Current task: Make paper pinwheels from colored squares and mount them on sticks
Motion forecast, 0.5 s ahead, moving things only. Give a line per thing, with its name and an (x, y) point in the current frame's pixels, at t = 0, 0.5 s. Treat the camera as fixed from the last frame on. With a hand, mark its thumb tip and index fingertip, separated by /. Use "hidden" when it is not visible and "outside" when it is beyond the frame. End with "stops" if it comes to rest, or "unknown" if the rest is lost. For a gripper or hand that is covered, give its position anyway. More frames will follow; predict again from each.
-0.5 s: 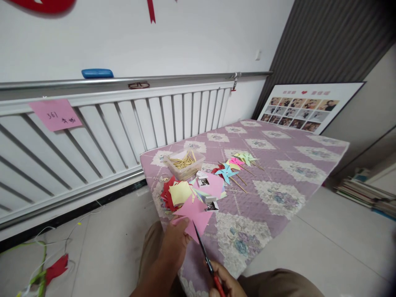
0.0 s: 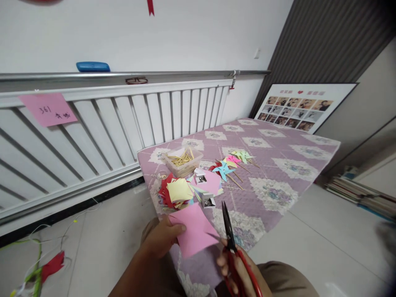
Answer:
pink pinwheel paper: (193, 229) (201, 245)
red-handled scissors: (232, 247) (225, 241)
left hand: (188, 228)/(191, 226) (196, 232)/(204, 231)
right hand: (232, 255)/(220, 242) (213, 239)/(208, 231)

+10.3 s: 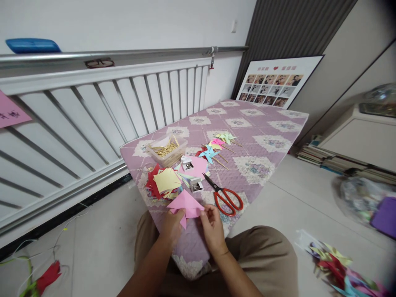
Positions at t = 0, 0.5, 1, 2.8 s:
pink pinwheel paper: (186, 207) (193, 216) (196, 217) (186, 203)
left hand: (187, 208)/(186, 206) (188, 215)/(185, 210) (191, 218)/(192, 216) (188, 201)/(186, 200)
right hand: (201, 210)/(202, 207) (197, 212)/(193, 211) (194, 215)/(192, 211) (196, 215)/(196, 209)

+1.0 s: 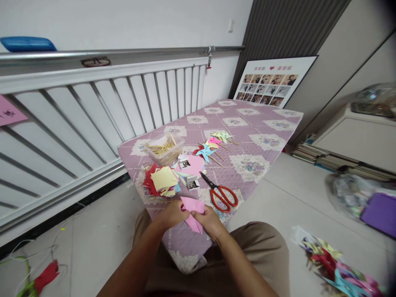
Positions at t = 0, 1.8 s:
pink pinwheel paper: (192, 213) (183, 200)
left hand: (187, 214)/(188, 213) (184, 198)/(183, 197)

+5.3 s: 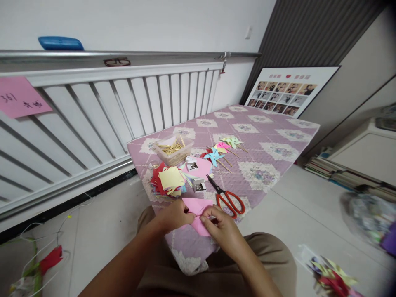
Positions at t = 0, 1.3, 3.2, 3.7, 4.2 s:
right hand: (203, 216)/(205, 224) (201, 214)/(210, 189) (224, 207)/(223, 204) (213, 219)/(210, 221) (208, 217)/(211, 225)

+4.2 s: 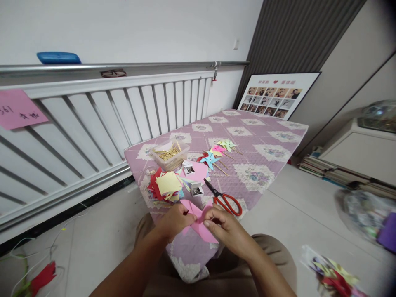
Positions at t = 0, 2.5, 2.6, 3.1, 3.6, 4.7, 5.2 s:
pink pinwheel paper: (198, 220) (198, 218) (198, 218) (198, 217) (171, 207) (183, 205) (183, 206)
left hand: (195, 219)/(194, 221) (198, 218)/(197, 219) (199, 218)/(196, 219) (198, 218)/(195, 220) (170, 206)/(168, 206) (183, 204)/(183, 201) (183, 204)/(183, 201)
right hand: (204, 220)/(207, 227) (202, 216)/(205, 189) (202, 216)/(205, 189) (201, 215)/(204, 190) (205, 205)/(204, 204) (193, 192)/(195, 191) (192, 191)/(194, 188)

